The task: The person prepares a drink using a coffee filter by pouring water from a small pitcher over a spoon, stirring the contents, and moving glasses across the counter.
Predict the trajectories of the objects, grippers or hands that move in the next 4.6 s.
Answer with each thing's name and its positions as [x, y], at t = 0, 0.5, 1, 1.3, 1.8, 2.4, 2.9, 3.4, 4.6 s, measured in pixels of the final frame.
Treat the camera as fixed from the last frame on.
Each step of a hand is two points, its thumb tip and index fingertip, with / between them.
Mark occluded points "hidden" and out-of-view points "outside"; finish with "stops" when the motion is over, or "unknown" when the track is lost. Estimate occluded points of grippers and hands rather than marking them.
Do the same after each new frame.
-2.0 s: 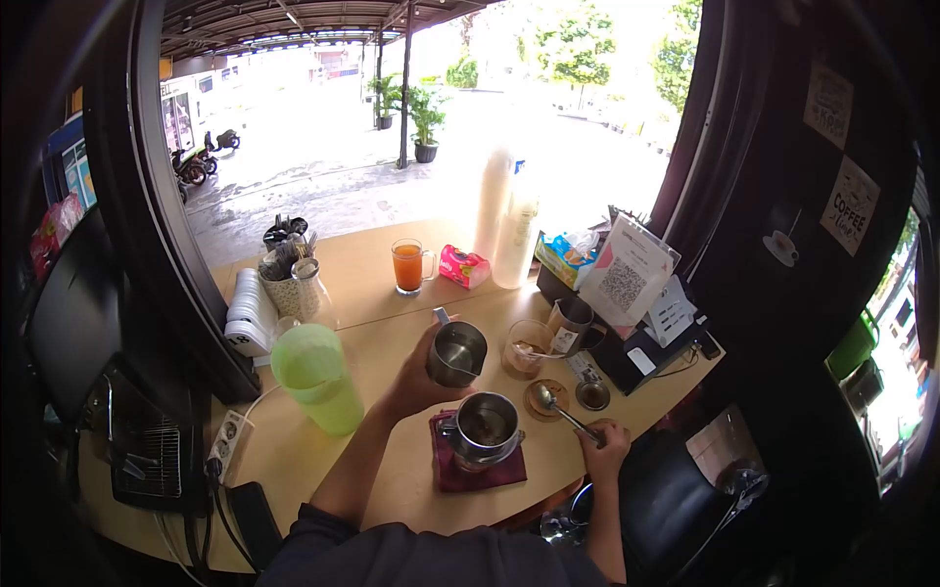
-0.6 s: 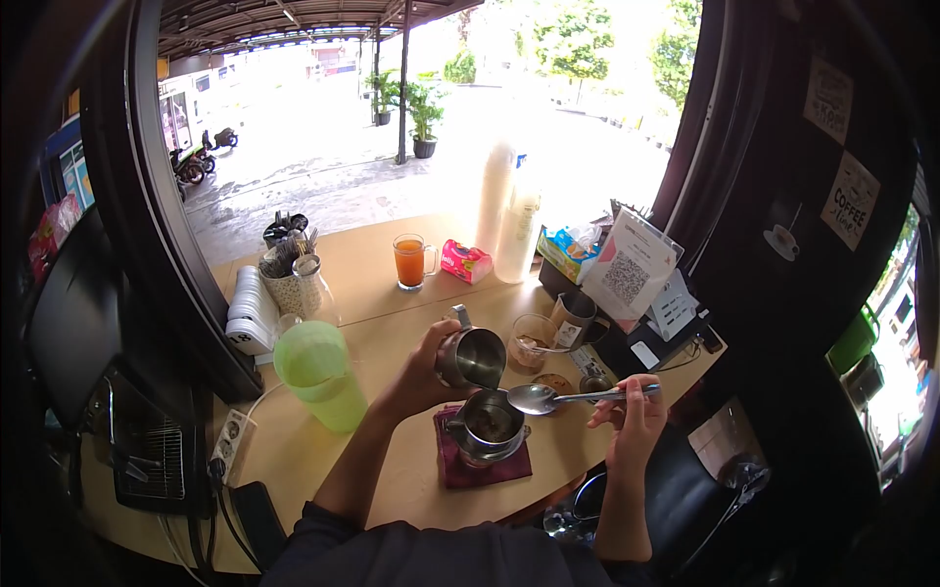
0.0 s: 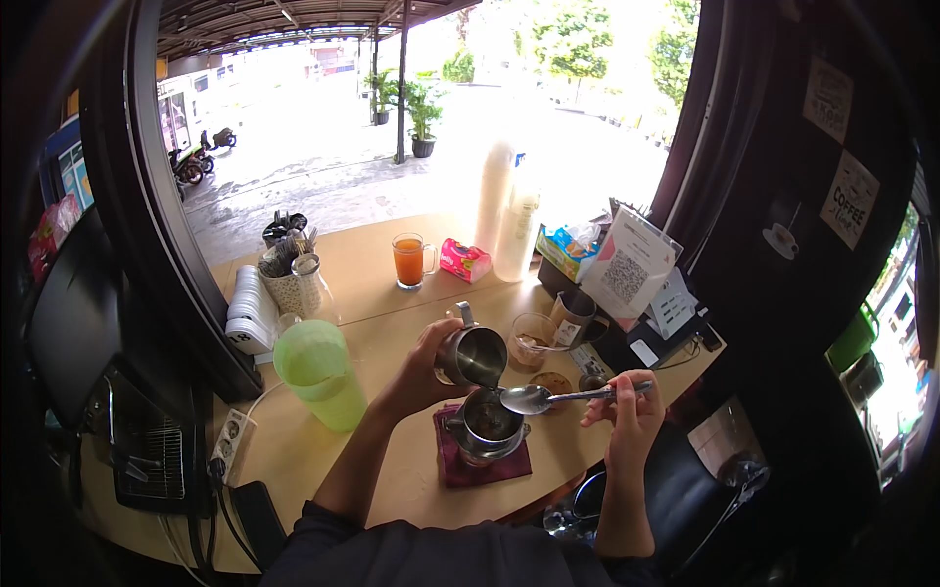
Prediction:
long metal spoon: [567, 396] [536, 396] [533, 398] [533, 395] [537, 395] [532, 401] [533, 398] [536, 395] [532, 403]
right hand: [626, 375]/[616, 381] [562, 392]/[560, 386] [553, 396]/[547, 388] [550, 394]/[547, 387] [551, 393]/[549, 387] [546, 396]/[546, 392] [550, 395]/[550, 391] [551, 395]/[552, 391] [544, 403]/[550, 400]

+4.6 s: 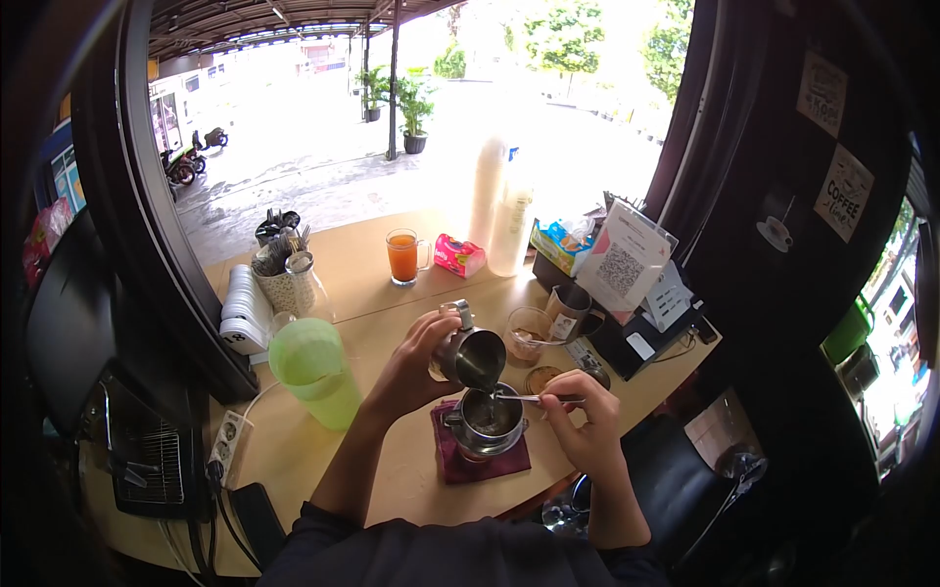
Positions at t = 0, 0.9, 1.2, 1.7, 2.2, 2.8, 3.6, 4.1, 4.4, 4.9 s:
small steel pitcher: hidden [467, 351] [463, 341] [449, 343] [445, 349] stops
long metal spoon: [532, 398] [538, 401] [541, 400] [580, 376] [577, 391] [546, 421] [537, 432] [529, 430] [534, 438] [540, 441]
right hand: [543, 397]/[550, 394] [544, 399]/[548, 396] [546, 399]/[552, 396] [629, 376]/[616, 374] [613, 399]/[604, 399] [564, 418]/[564, 420] [558, 423]/[558, 426] [530, 439]/[538, 430] [533, 441]/[535, 431] [550, 358]/[560, 342]

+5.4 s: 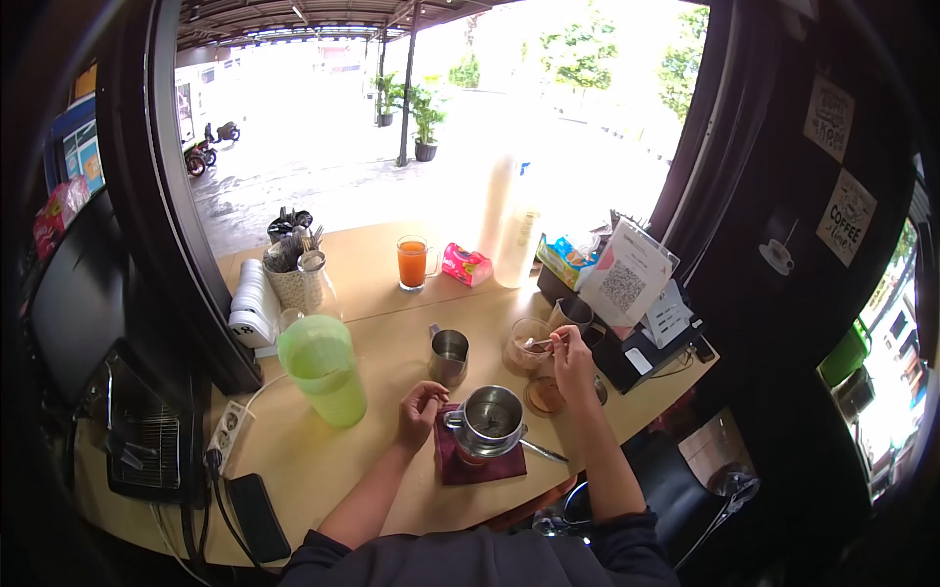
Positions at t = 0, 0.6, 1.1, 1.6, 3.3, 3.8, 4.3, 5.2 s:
metal powder spoon: [545, 342] [546, 345] [564, 343] [562, 371] [540, 420] [546, 412] [542, 414] [548, 339]
right hand: [556, 334]/[558, 337] [556, 336]/[555, 340] [597, 335]/[588, 339] [624, 362]/[611, 369] [589, 413]/[578, 414] [590, 416]/[580, 415] [565, 422]/[563, 416] [564, 322]/[565, 330]

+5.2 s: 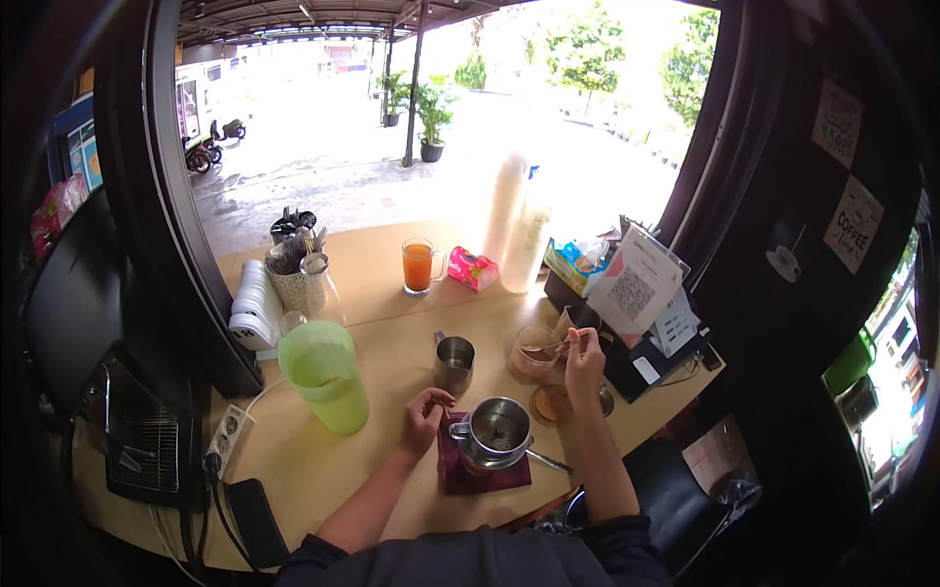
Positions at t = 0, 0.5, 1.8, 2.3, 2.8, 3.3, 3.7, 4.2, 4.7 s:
metal powder spoon: [555, 346] [558, 347] [557, 436] [531, 454] [533, 451] [606, 391] [556, 350] [549, 352] [577, 355]
left hand: [439, 406]/[450, 400] [439, 407]/[450, 400] [470, 444]/[494, 381] [487, 461]/[520, 399] stops
right hand: [572, 330]/[573, 338] [576, 329]/[575, 338] [580, 466]/[589, 452] [533, 478]/[539, 471] [540, 474]/[542, 471] [669, 411]/[651, 405] [573, 342]/[574, 346] [559, 340]/[561, 344] [613, 354]/[604, 357]

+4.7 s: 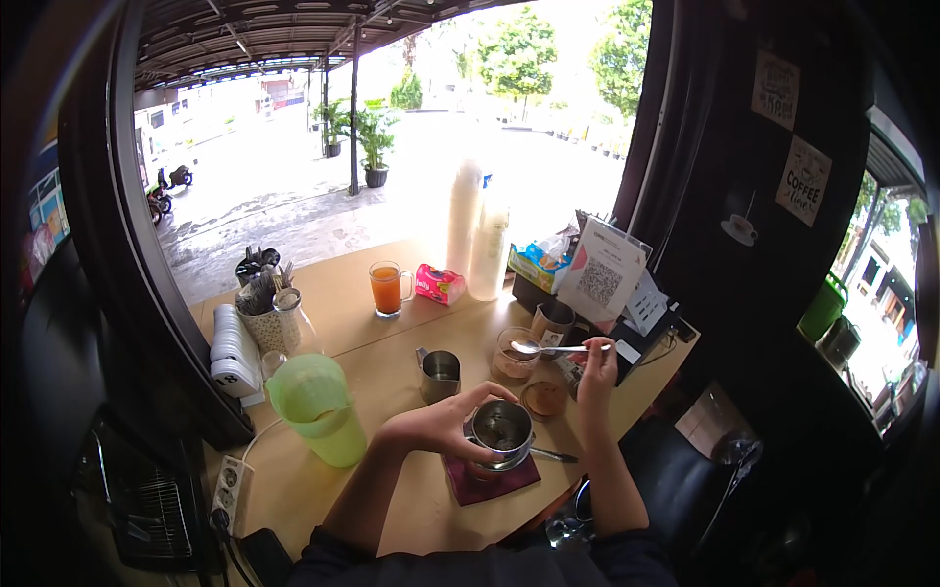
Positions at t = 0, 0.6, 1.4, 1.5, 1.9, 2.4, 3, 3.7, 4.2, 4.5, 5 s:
long metal spoon: [548, 452] [548, 452] [548, 452] [548, 452] [548, 452] [548, 452] [548, 452] [545, 453] [549, 456] [548, 458] [575, 428]
metal powder spoon: [560, 348] [569, 417] [543, 445] [544, 442] [556, 432] [546, 347] [537, 357] stops
left hand: [500, 459]/[514, 400] [498, 461]/[514, 400] [499, 460]/[515, 399] [499, 460]/[515, 400] [498, 459]/[515, 399] [479, 403]/[490, 362] [460, 401]/[408, 356] [421, 376]/[411, 360] [425, 345]/[427, 345] [420, 343]/[423, 344] [419, 319]/[423, 318]
right hand: [594, 340]/[586, 345] [623, 422]/[614, 418] [549, 466]/[554, 456] [550, 463]/[556, 455] [580, 443]/[581, 438] [581, 342]/[574, 345] [567, 381]/[567, 377] [556, 456]/[562, 444] [553, 467]/[559, 455] [554, 466]/[561, 457] [599, 438]/[600, 438]

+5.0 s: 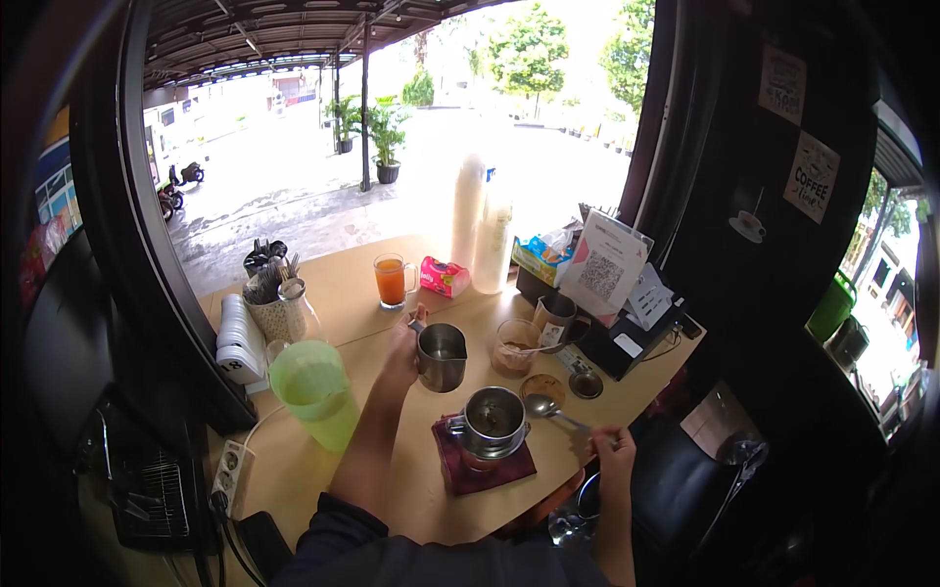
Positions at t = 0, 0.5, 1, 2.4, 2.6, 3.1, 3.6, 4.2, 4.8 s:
small steel pitcher: [441, 357] [457, 350] [452, 329] [459, 284] [459, 287] [445, 292] [443, 292] [431, 298] [423, 302]
long metal spoon: [570, 420] [586, 393] [525, 368] [504, 358] [507, 358] [502, 355] [501, 354] [497, 382] [509, 362]
left hand: [419, 309]/[425, 309] [436, 285]/[441, 292] [438, 293]/[440, 294] [460, 316]/[459, 300] [458, 315]/[458, 298] [447, 302]/[446, 292] [453, 308]/[450, 294] [452, 308]/[450, 292] [441, 297]/[442, 289]
right hand: [596, 432]/[597, 432] [650, 397]/[632, 392] [575, 397]/[571, 395] [553, 400]/[553, 397] [557, 398]/[555, 396] [555, 398]/[554, 393] [557, 397]/[557, 395] [506, 436]/[522, 425] [586, 414]/[585, 402]

